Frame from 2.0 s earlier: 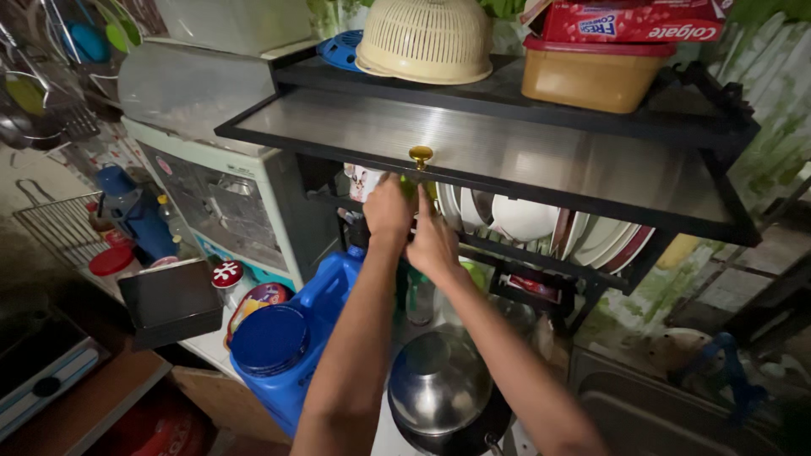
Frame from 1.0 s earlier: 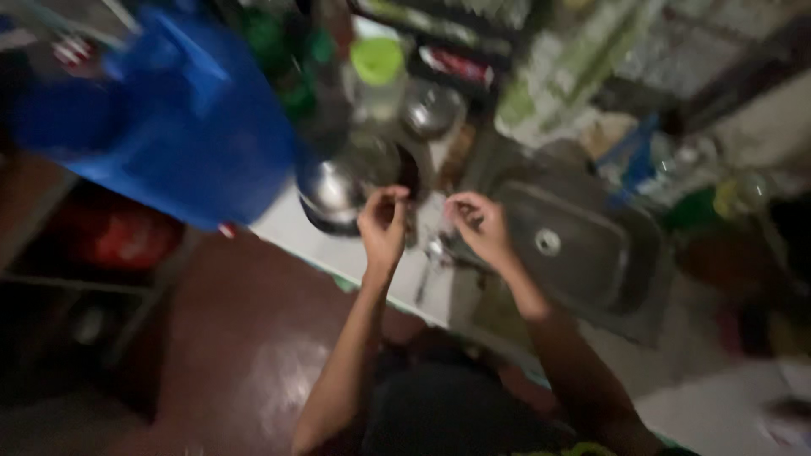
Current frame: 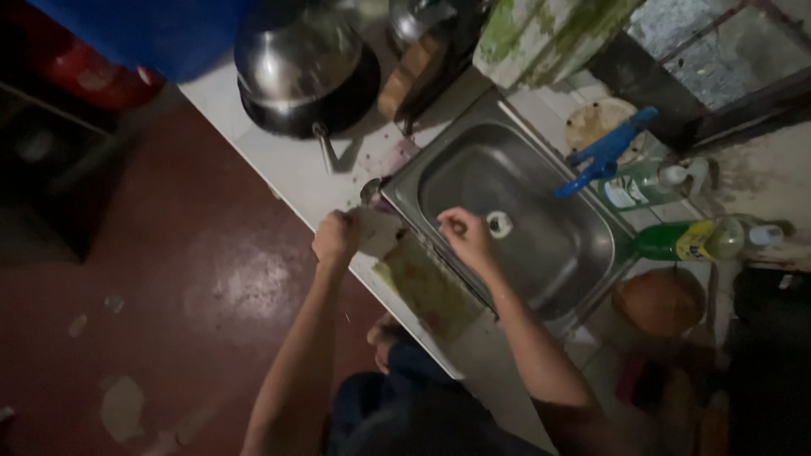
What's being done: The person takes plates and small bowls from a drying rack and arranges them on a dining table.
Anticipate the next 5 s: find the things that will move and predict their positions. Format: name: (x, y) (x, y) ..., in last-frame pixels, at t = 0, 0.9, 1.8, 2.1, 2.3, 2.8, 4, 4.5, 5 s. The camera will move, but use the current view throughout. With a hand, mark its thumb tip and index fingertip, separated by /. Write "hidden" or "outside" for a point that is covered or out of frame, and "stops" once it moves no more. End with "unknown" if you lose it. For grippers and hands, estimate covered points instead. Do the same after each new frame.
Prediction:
metal spoon with dark handle: (365, 198) (517, 197) (511, 204) (514, 183) (510, 179) (476, 221) (418, 290) (345, 194) (135, 252)
blue plastic faucet handle: (592, 161) (593, 186) (576, 170) (576, 170) (603, 169) (581, 176) (581, 176) hidden hidden
left hand: (358, 213)/(347, 219) (513, 216)/(512, 218) (498, 219)/(510, 235) (511, 191)/(511, 180) (521, 185)/(520, 174) (479, 222)/(490, 231) (347, 262)/(358, 253) (280, 285)/(293, 280) (149, 316)/(164, 304)
right hand: (444, 221)/(441, 219) (573, 188)/(588, 180) (512, 198)/(499, 196) (602, 166)/(583, 171) (617, 167)/(609, 157) (567, 210)/(579, 195) (438, 289)/(426, 289) (360, 220)/(359, 223) (171, 256)/(177, 262)

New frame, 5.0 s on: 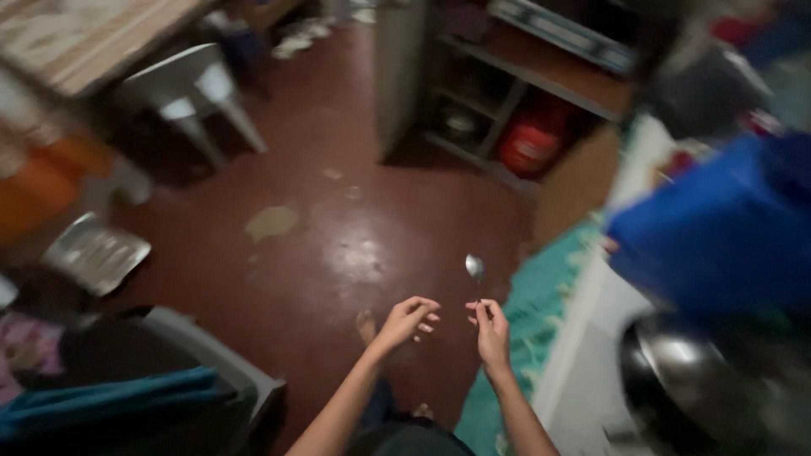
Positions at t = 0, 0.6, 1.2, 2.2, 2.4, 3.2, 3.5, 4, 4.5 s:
metal spoon with dark handle: (476, 279) (325, 156) (251, 67) outside outside outside outside outside hidden
left hand: (430, 305)/(436, 306) (331, 164)/(338, 164) (259, 70)/(268, 74) outside outside outside outside outside outside
right hand: (481, 306)/(473, 307) (342, 177)/(338, 179) (326, 96)/(332, 106) outside outside outside outside outside outside

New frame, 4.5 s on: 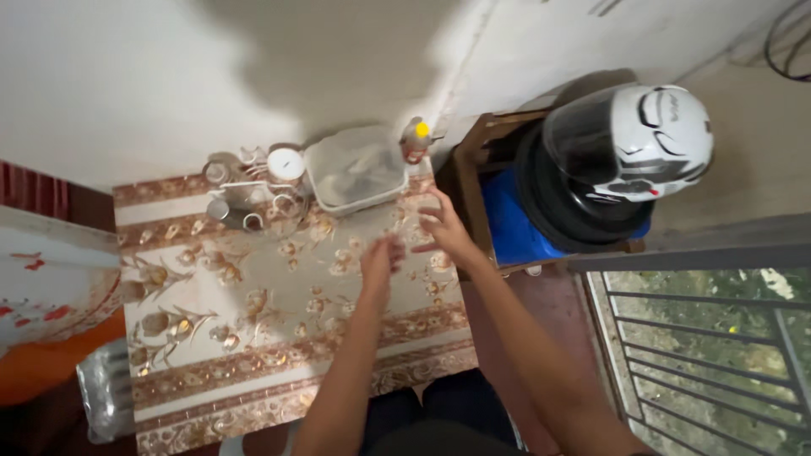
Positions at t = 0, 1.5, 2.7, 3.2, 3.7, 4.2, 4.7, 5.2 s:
left hand: (385, 237)/(397, 236) outside outside outside outside outside outside outside
right hand: (425, 204)/(428, 218) outside (448, 448)/outside outside outside outside outside outside

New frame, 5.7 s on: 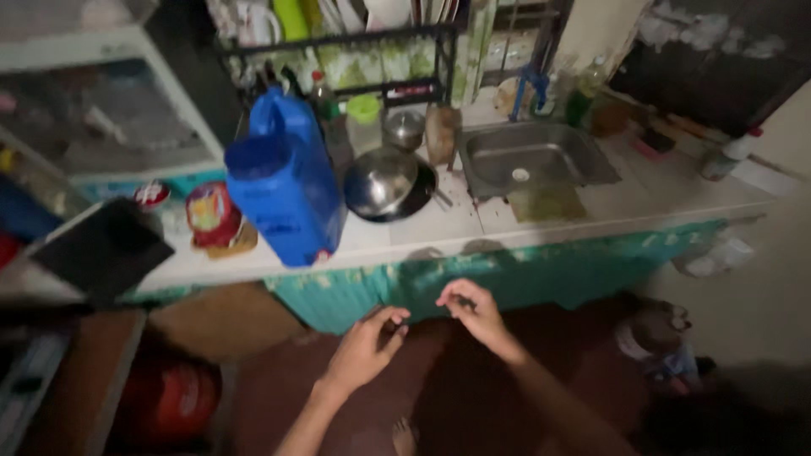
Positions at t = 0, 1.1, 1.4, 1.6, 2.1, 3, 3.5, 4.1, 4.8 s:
pink patterned plate with yellow rim: hidden outside outside outside outside outside outside (482, 44) (462, 96)
left hand: (402, 332)/(404, 314) (407, 73)/(407, 54) (412, 38)/(414, 24) (432, 12)/outside outside outside/(418, 0) outside/(416, 5) outside/(416, 3) (423, 68)/(425, 70)
right hand: (445, 299)/(444, 298) (433, 25)/outside (437, 21)/outside (428, 22)/outside outside outside (474, 33)/(482, 14) (520, 50)/(523, 54) (515, 88)/(514, 81)

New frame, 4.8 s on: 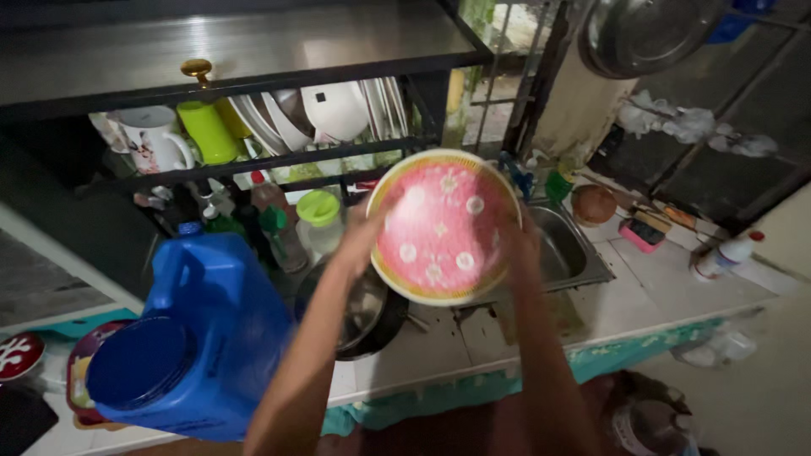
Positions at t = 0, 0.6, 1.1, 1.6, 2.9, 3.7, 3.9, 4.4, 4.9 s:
pink patterned plate with yellow rim: (444, 228) (335, 239) (291, 369) outside outside outside hidden hidden hidden
left hand: (393, 201)/(396, 196) (270, 244)/(285, 246) (200, 419)/(227, 425) outside outside outside unknown
right hand: (508, 216)/(506, 205) (384, 195)/(375, 192) (335, 288)/(333, 296) outside outside outside outside unknown

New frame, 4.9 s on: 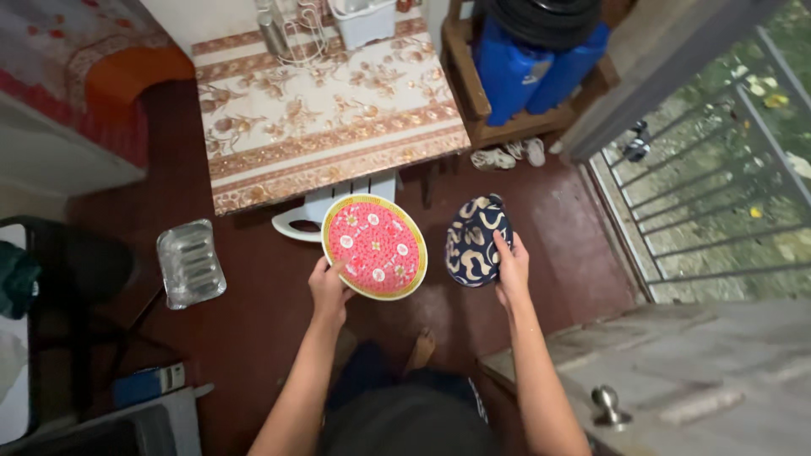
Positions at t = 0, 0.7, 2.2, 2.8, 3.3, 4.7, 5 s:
pink patterned plate with yellow rim: (374, 247) (324, 192) (394, 77) stops
round pink and navy fabric pot holder: (478, 241) (419, 119) (404, 89) (387, 91) (354, 103) (199, 37) (218, 71)
left hand: (343, 262)/(342, 253) (290, 197)/(293, 196) (385, 86)/(383, 91) (347, 161)/(350, 162) (353, 158)/(355, 156) (246, 102)/(235, 82) (274, 174)/(274, 150)
right hand: (496, 232)/(492, 230) (439, 131)/(444, 132) (426, 164)/(432, 149) (398, 168)/(416, 144) (368, 168)/(389, 140) (297, 147)/(307, 139) (313, 162)/(330, 153)

